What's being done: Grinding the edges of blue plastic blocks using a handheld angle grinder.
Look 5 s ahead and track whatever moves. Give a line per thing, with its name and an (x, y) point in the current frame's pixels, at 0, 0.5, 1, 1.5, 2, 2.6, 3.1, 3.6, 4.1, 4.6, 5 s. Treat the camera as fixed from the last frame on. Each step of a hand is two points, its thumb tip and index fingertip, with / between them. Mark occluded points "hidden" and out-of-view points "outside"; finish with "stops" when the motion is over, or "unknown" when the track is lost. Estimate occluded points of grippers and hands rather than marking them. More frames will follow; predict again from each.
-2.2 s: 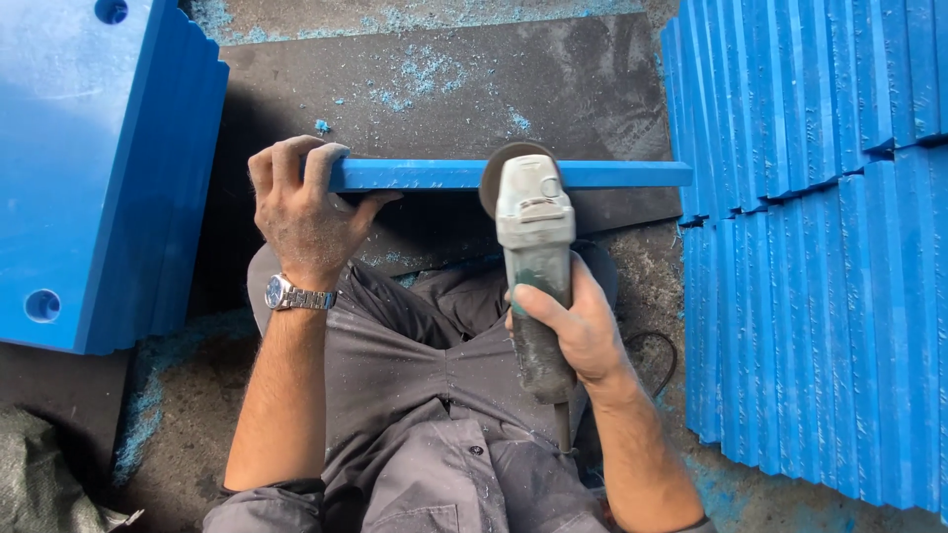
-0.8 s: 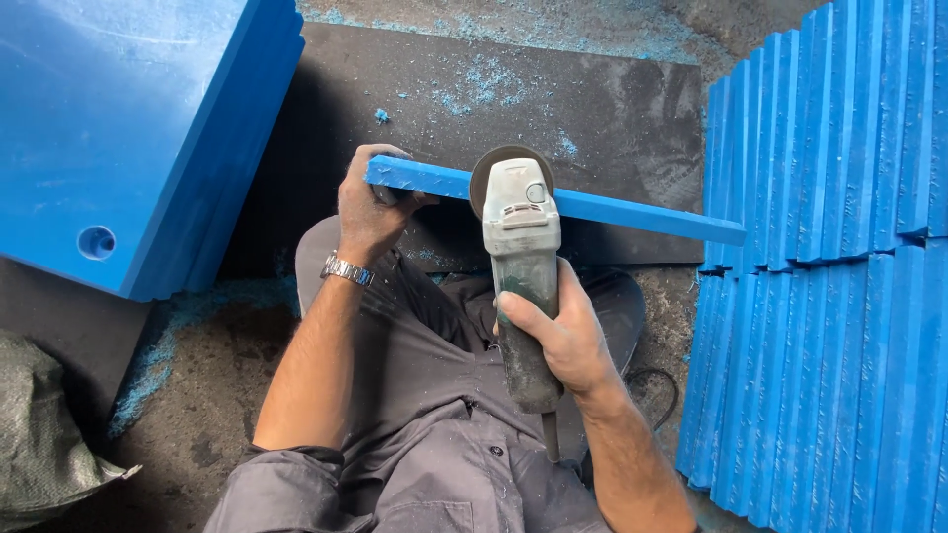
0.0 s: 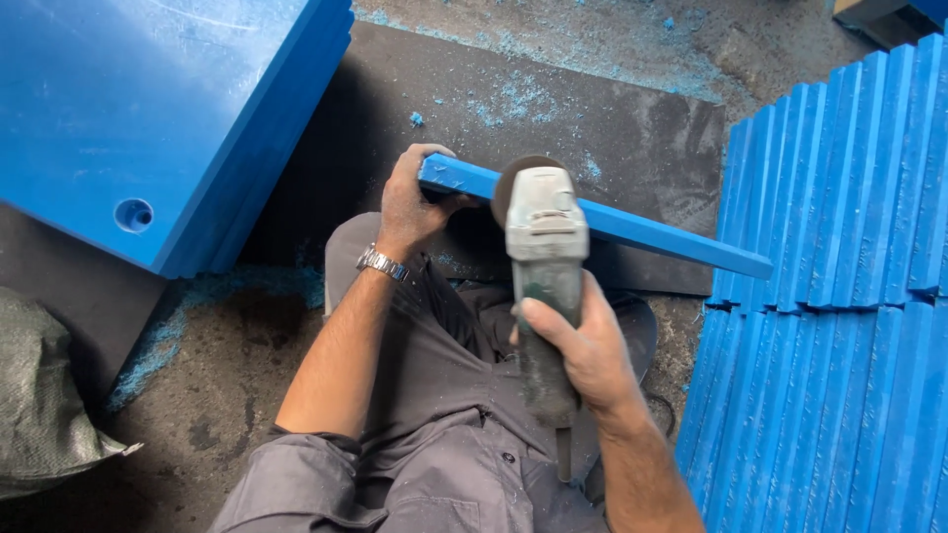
blue plastic block: (595, 219) (603, 223) (601, 223) (608, 224) (590, 230) (555, 235) (616, 211) (641, 134) (649, 213) (635, 237) (619, 241)
angle grinder: (547, 287) (487, 270) (499, 282) (568, 318) (500, 307) (796, 413) (761, 449) (756, 445) (788, 442) (813, 408) (805, 405)
left hand: (470, 199)/(444, 156) (462, 193)/(439, 154) (462, 196)/(440, 159) (472, 203)/(444, 161) (459, 200)/(441, 166) (462, 215)/(445, 176) (521, 175)/(511, 143) (781, 179)/(815, 130) (732, 247)/(765, 226) (560, 250)/(533, 185) (539, 258)/(521, 211)
right hand: (526, 308)/(536, 278) (470, 294)/(487, 258) (483, 301)/(495, 265) (558, 337)/(551, 302) (498, 316)/(490, 297) (811, 415)/(767, 395) (781, 451)/(736, 433) (772, 451)/(737, 428) (784, 455)/(768, 416) (807, 421)/(786, 385) (790, 414)/(776, 385)

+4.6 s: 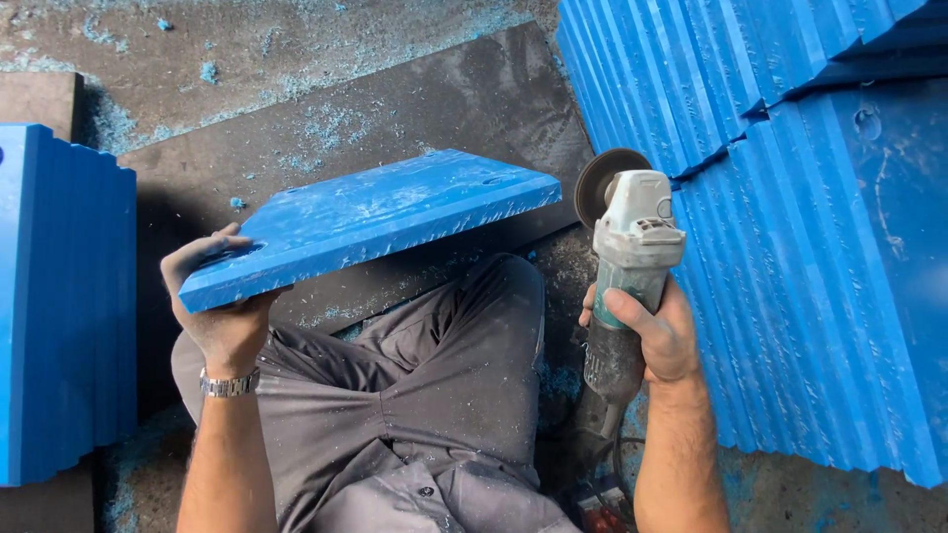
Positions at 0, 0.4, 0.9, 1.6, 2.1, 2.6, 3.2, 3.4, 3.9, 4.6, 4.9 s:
blue plastic block: (373, 215) (381, 221) (380, 219) (381, 217) (380, 218) (377, 218) (370, 218) (370, 216) (368, 218) (351, 218) (366, 217)
angle grinder: (627, 275) (623, 274) (621, 278) (595, 281) (618, 285) (574, 289) (538, 298) (548, 293) (556, 289) (481, 306) (353, 342)
left hand: (298, 276)/(203, 243) (309, 287)/(239, 264) (313, 285)/(243, 258) (315, 281)/(244, 257) (317, 284)/(245, 254) (315, 279)/(240, 253) (309, 277)/(237, 249) (309, 276)/(238, 249) (300, 274)/(232, 250) (282, 266)/(220, 246) (276, 262)/(214, 243)
right hand: (614, 297)/(605, 262) (603, 296)/(600, 266) (598, 301)/(596, 270) (576, 307)/(576, 278) (601, 305)/(597, 267) (545, 310)/(554, 278) (506, 319)/(514, 291) (517, 313)/(522, 289) (526, 305)/(531, 277) (448, 329)/(459, 304) (329, 380)/(356, 322)

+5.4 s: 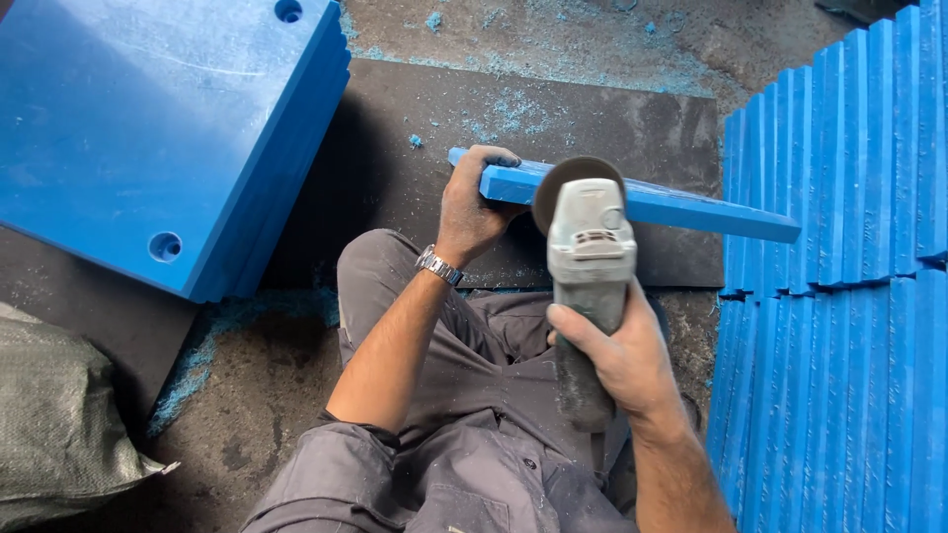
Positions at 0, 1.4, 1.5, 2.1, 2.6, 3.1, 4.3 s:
blue plastic block: (634, 204) (623, 199) (625, 196) (624, 213) (635, 178) (570, 138) (567, 210)
angle grinder: (588, 293) (569, 325) (544, 322) (761, 367) (795, 429) (773, 416) (795, 346)
left hand: (527, 198)/(508, 159) (527, 208)/(506, 167) (527, 209)/(504, 169) (522, 217)/(514, 179) (546, 183)/(527, 139) (718, 132)/(747, 73) (477, 200)/(447, 161)
right hand: (560, 310)/(580, 273) (567, 344)/(558, 303) (537, 342)/(531, 299) (769, 364)/(737, 341) (820, 422)/(777, 409) (790, 414)/(762, 396) (801, 343)/(780, 323)

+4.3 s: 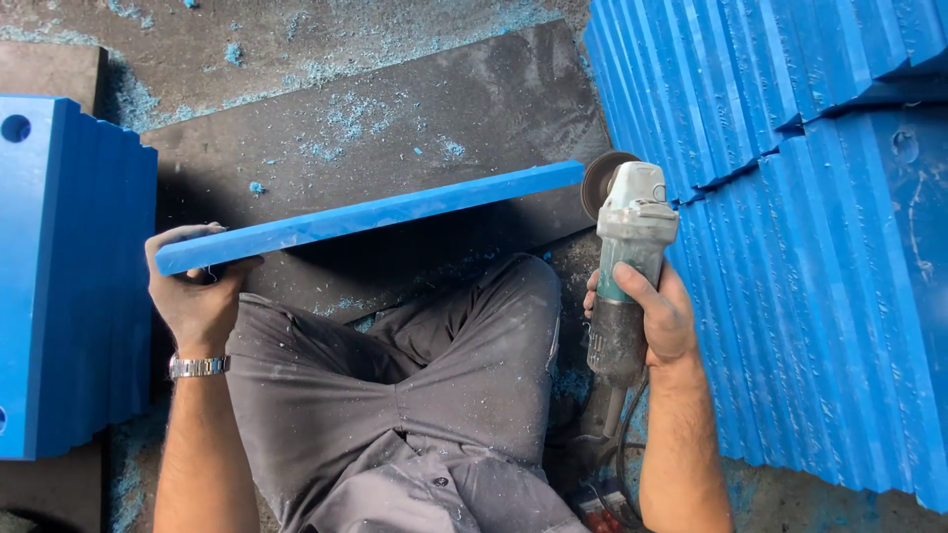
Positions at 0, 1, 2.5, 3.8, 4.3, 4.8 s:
angle grinder: (627, 269) (551, 269) (357, 313) (351, 327) (315, 348) (262, 386)
right hand: (622, 269)/(613, 247) (542, 283)/(545, 263) (336, 340)/(361, 295) (322, 349)/(345, 307) (289, 373)/(313, 332) (239, 408)/(260, 366)

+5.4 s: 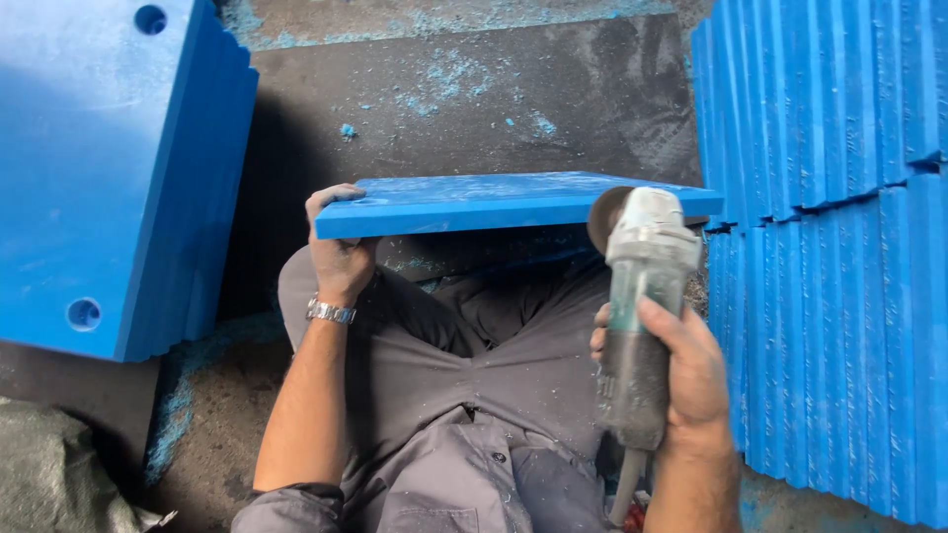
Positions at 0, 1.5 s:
blue plastic block: (504, 201) (527, 112)
angle grinder: (641, 311) (735, 369)
left hand: (390, 225)/(355, 194) (672, 97)/(698, 69)
right hand: (649, 305)/(623, 288) (746, 364)/(721, 344)

